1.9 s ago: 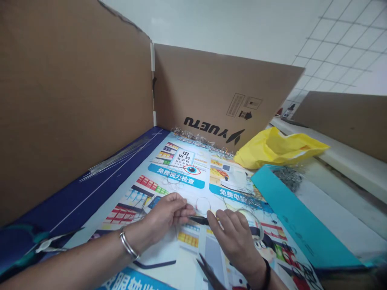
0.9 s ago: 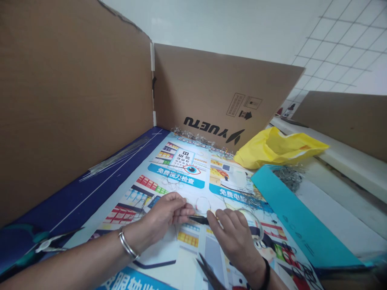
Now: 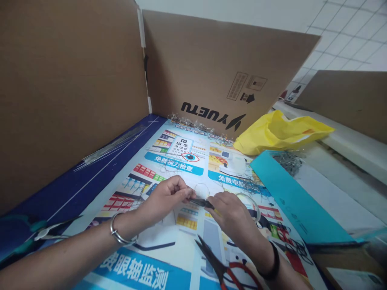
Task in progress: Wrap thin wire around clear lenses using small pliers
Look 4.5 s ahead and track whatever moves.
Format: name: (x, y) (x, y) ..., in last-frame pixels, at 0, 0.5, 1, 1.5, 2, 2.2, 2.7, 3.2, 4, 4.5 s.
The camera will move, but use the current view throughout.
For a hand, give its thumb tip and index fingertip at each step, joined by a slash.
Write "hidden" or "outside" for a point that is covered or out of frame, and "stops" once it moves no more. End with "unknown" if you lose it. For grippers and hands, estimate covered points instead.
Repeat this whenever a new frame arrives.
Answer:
small yellow-handled pliers: (207, 205) (207, 206) (206, 204) (198, 210) stops
thin wire piece with clear lens: (192, 196) (194, 193) (188, 196) (187, 201) (187, 202) (187, 202) (188, 201) (188, 201) (189, 198) (191, 199)
left hand: (192, 190)/(188, 194) (192, 193)/(196, 191) (191, 193)/(186, 195) (191, 195)/(184, 197) (191, 197)/(184, 198) (192, 197)/(185, 198) (189, 196)/(185, 199) (189, 197)/(185, 199) (191, 193)/(186, 198) (190, 196)/(190, 202)
right hand: (208, 208)/(207, 202) (207, 208)/(209, 207) (208, 205)/(208, 198) (208, 215)/(199, 204) (206, 214)/(199, 205) (206, 214)/(199, 204) (206, 214)/(198, 205) (206, 215)/(198, 205) (205, 212)/(200, 206) (199, 216)/(199, 213)

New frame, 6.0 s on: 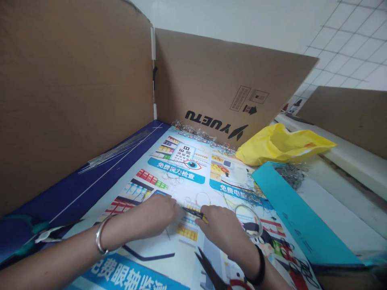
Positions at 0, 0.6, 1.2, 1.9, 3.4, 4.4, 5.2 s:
thin wire piece with clear lens: (181, 207) (186, 202) (194, 209) (184, 201) (193, 211) (193, 211) (183, 203)
left hand: (163, 213)/(169, 218) (179, 207)/(177, 212) (194, 204)/(196, 214) (183, 187)/(183, 197) (195, 210)/(190, 215) (194, 207)/(187, 213) (186, 193)/(179, 200)
right hand: (201, 218)/(205, 220) (197, 212)/(200, 220) (195, 213)/(196, 218) (209, 212)/(206, 208) (194, 214)/(199, 223) (195, 213)/(196, 219) (208, 215)/(205, 208)

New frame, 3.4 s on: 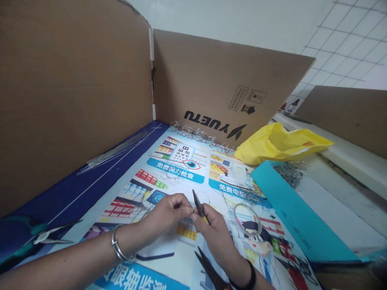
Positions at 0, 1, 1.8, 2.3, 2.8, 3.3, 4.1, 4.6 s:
thin wire piece with clear lens: (192, 210) (192, 210) (182, 203) (181, 202) (182, 203) (182, 204) (182, 201) (183, 201)
left hand: (195, 209)/(189, 214) (193, 206)/(186, 212) (185, 192)/(178, 200) (183, 191)/(177, 198) (185, 192)/(178, 199) (184, 193)/(177, 200) (185, 191)/(180, 197) (185, 197)/(186, 197)
right hand: (193, 213)/(198, 223) (195, 212)/(195, 218) (208, 214)/(204, 207) (208, 214)/(203, 207) (208, 214)/(202, 209) (208, 215)/(202, 209) (207, 213)/(203, 212) (202, 218)/(203, 221)

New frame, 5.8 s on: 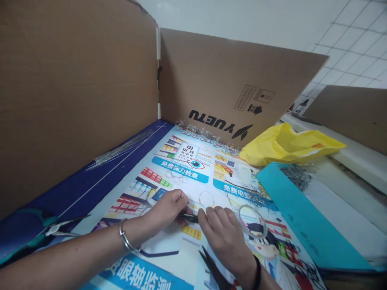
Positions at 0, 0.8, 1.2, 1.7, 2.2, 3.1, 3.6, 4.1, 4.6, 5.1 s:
right hand: (206, 221)/(199, 212) (204, 220)/(199, 214) (206, 220)/(199, 212) (205, 221)/(199, 214) (205, 221)/(200, 215) (205, 222)/(200, 216) (205, 224)/(199, 216) (206, 223)/(199, 216) (206, 224)/(200, 217) (206, 220)/(202, 220)

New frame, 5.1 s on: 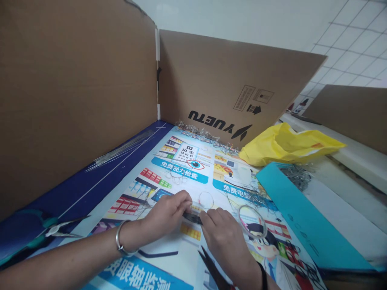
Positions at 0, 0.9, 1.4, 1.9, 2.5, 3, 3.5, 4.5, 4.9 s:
small yellow-handled pliers: (199, 219) (206, 214) (212, 210) (210, 210) (209, 210) (207, 211) (206, 213) (205, 215) (211, 214)
thin wire piece with clear lens: (190, 208) (185, 196) (184, 198) hidden hidden hidden hidden hidden hidden
thin wire piece with clear lens: hidden hidden hidden hidden hidden hidden hidden (165, 209) (176, 207)
left hand: (188, 203)/(190, 211) (183, 190)/(185, 197) (183, 196)/(186, 197) (162, 204)/(157, 205) (157, 196)/(155, 201) (160, 200)/(159, 204) (156, 200)/(160, 205) (157, 201)/(160, 206) (167, 205)/(169, 210)
right hand: (205, 220)/(201, 221) (206, 214)/(203, 212) (207, 209)/(206, 207) (206, 211)/(205, 208) (205, 211)/(203, 208) (204, 212)/(202, 207) (203, 214)/(201, 210) stops

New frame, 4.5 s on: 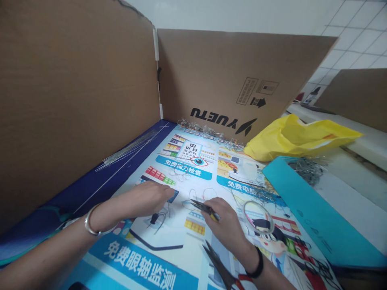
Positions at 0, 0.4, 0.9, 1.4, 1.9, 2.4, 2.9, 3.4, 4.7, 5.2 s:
thin wire piece with clear lens: (169, 205) (179, 202) (189, 206) (199, 209) (194, 196) (193, 197) (192, 197) (191, 197) (191, 200) (191, 200)
left hand: (161, 197)/(164, 202) (170, 201)/(172, 206) (199, 210)/(200, 213) (199, 204)/(200, 211) (193, 184)/(190, 190) (191, 184)/(187, 190) (191, 185)/(188, 192) (191, 189)/(188, 193) (192, 193)/(189, 198) (191, 193)/(188, 200)
right hand: (206, 211)/(203, 207) (205, 210)/(202, 207) (205, 214)/(202, 218) (201, 217)/(200, 221) (212, 211)/(208, 206) (216, 207)/(213, 199) (217, 208)/(211, 201) (216, 209)/(210, 204) (215, 216)/(205, 206) (212, 216)/(204, 205)

